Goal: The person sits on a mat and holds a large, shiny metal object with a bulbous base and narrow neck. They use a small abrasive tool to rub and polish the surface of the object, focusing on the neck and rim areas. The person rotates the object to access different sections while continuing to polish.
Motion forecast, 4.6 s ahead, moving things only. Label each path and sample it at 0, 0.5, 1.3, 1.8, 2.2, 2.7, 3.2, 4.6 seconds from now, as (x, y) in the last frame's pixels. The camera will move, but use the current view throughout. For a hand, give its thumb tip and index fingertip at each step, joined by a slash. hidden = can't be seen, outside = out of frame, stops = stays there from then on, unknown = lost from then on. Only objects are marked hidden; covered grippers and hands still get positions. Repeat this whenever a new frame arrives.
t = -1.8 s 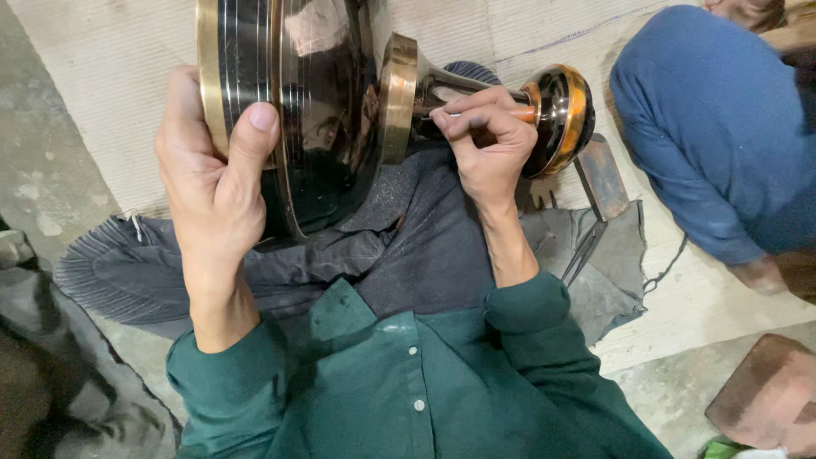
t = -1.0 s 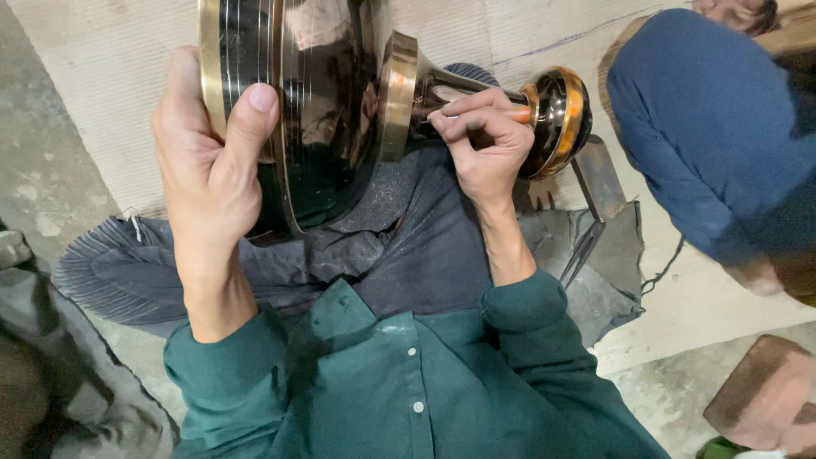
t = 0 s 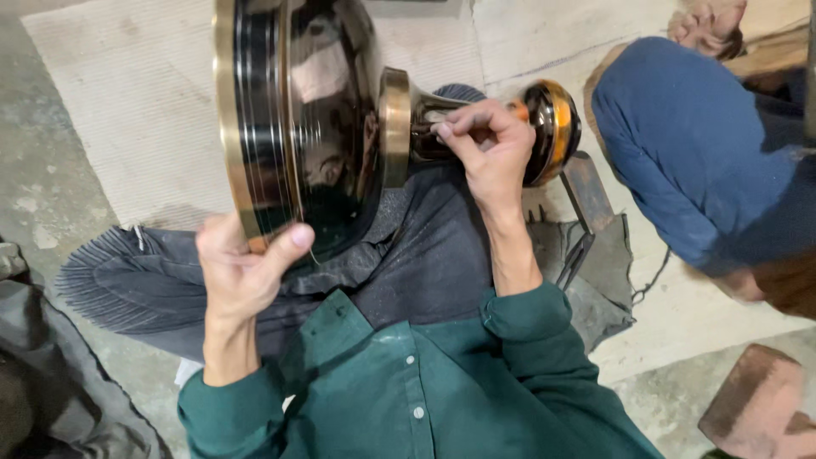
left hand: (306, 231)/(295, 206) (290, 199)/(274, 161) (291, 180)/(266, 146) (291, 165)/(274, 149) (285, 147)/(274, 135) (284, 120)/(271, 117) (282, 107)/(271, 88) (283, 89)/(270, 69)

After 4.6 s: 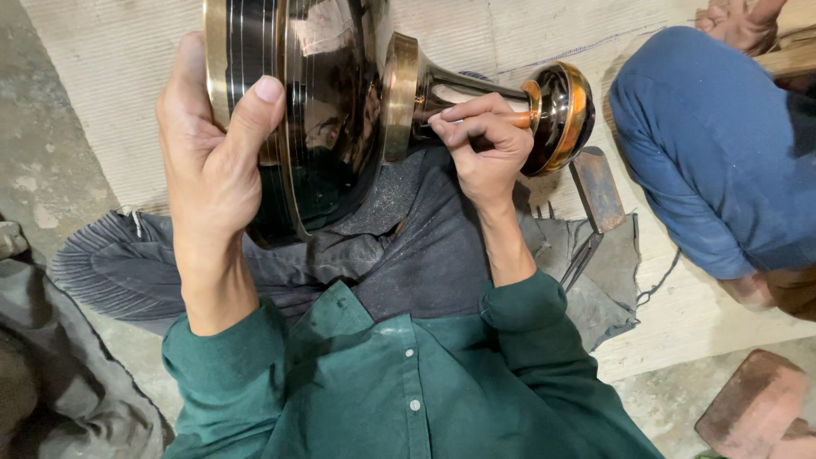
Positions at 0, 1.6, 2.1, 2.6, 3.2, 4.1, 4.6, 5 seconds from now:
large shiny black and brass vase: (353, 98) (315, 63) (314, 73) (316, 67) (297, 68) (363, 108) (355, 112) (362, 107)
small orange-handled metal tool: (490, 120) (565, 229) (569, 235) (575, 242) (530, 290) (609, 180) (672, 163) (508, 128)
left hand: (275, 75)/(263, 53) outside (217, 93)/(133, 52) (189, 125)/(125, 84) (128, 74)/(98, 44) (289, 200)/(266, 226) (295, 202)/(265, 229) (304, 205)/(279, 206)
right hand: (431, 115)/(444, 132) (559, 195)/(540, 225) (556, 198)/(531, 213) (565, 202)/(539, 219) (521, 249)/(505, 272) (607, 145)/(581, 161) (612, 151)/(668, 113) (460, 127)/(475, 96)

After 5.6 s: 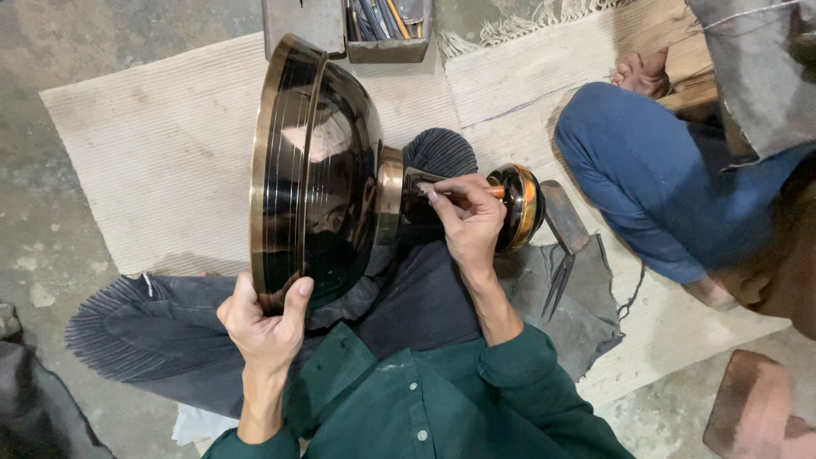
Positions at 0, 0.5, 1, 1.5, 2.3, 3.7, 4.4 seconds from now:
small orange-handled metal tool: (468, 191) (469, 190) (469, 190) (472, 190) (452, 264) (477, 181) (476, 179)
left hand: (311, 269)/(286, 278) (307, 272)/(283, 276) (306, 270)/(281, 271) (304, 268)/(281, 270) (305, 270)/(282, 271) (315, 264)/(287, 249) (311, 280)/(275, 263)
right hand: (433, 192)/(436, 185) (433, 190)/(436, 184) (431, 185)/(434, 183) (432, 188)/(437, 188) (417, 268)/(420, 266) (438, 179)/(445, 179) (436, 177)/(444, 178)

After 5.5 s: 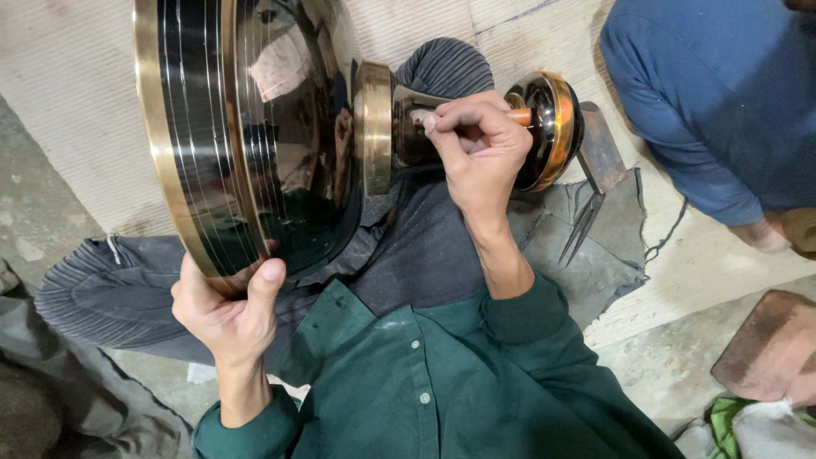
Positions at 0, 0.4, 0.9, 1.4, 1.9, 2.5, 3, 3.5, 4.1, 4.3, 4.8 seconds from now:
left hand: (274, 259)/(235, 231) (280, 262)/(245, 236) (274, 252)/(241, 228) (279, 247)/(246, 225) (280, 261)/(251, 239) (272, 255)/(238, 227) (270, 249)/(242, 226) (259, 232)/(235, 210) (251, 207)/(228, 184) (250, 195)/(231, 180) (245, 175)/(227, 171)

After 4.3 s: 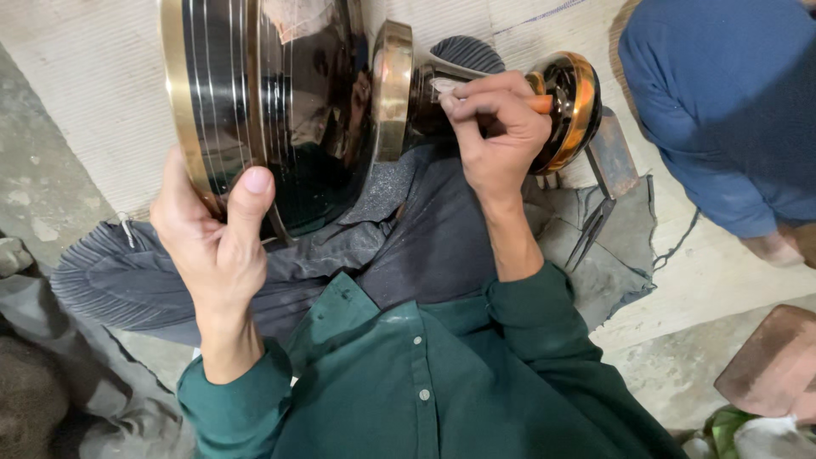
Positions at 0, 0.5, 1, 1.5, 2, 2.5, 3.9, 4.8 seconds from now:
large shiny black and brass vase: (330, 92) (331, 88) (330, 84) (335, 76) (326, 97) (326, 102) (331, 101) (334, 95)
small orange-handled metal tool: (502, 102) (506, 101) (502, 104) (623, 122) (613, 133) (578, 114) (498, 98) (501, 98)
left hand: (260, 164)/(242, 152) (256, 142)/(239, 141) (251, 118)/(235, 129) (252, 197)/(231, 147) (240, 193)/(245, 186) (262, 220)/(234, 191) (274, 225)/(241, 218) (269, 202)/(235, 195)
right hand: (446, 97)/(455, 109) (448, 95)/(457, 108) (444, 97)/(454, 111) (561, 105)/(581, 101) (600, 111)/(574, 129) (527, 111)/(574, 68) (443, 100)/(452, 100) (450, 94)/(459, 96)

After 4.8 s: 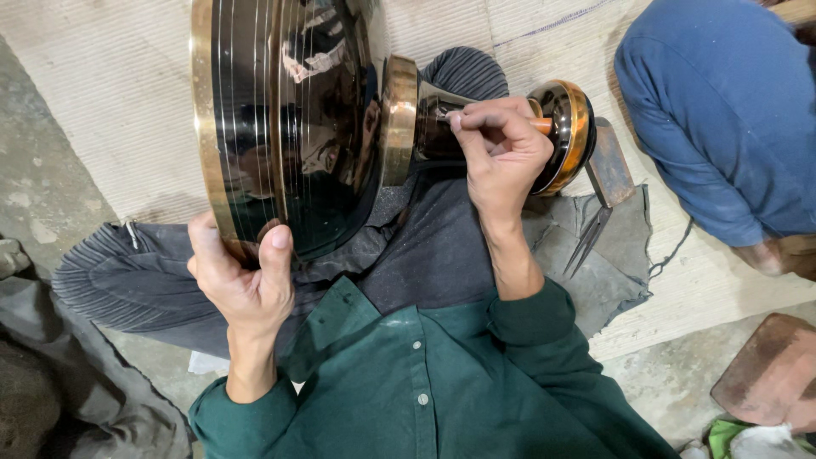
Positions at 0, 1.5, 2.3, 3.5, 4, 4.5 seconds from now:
left hand: (280, 221)/(247, 214) (272, 170)/(242, 171) (276, 193)/(254, 162) (298, 242)/(264, 211) (292, 238)/(258, 222) (286, 227)/(251, 207)
right hand: (454, 117)/(463, 120) (456, 119)/(462, 128) (463, 128)/(470, 138) (458, 125)/(467, 124) (455, 123)/(464, 128) (451, 127)/(461, 134)

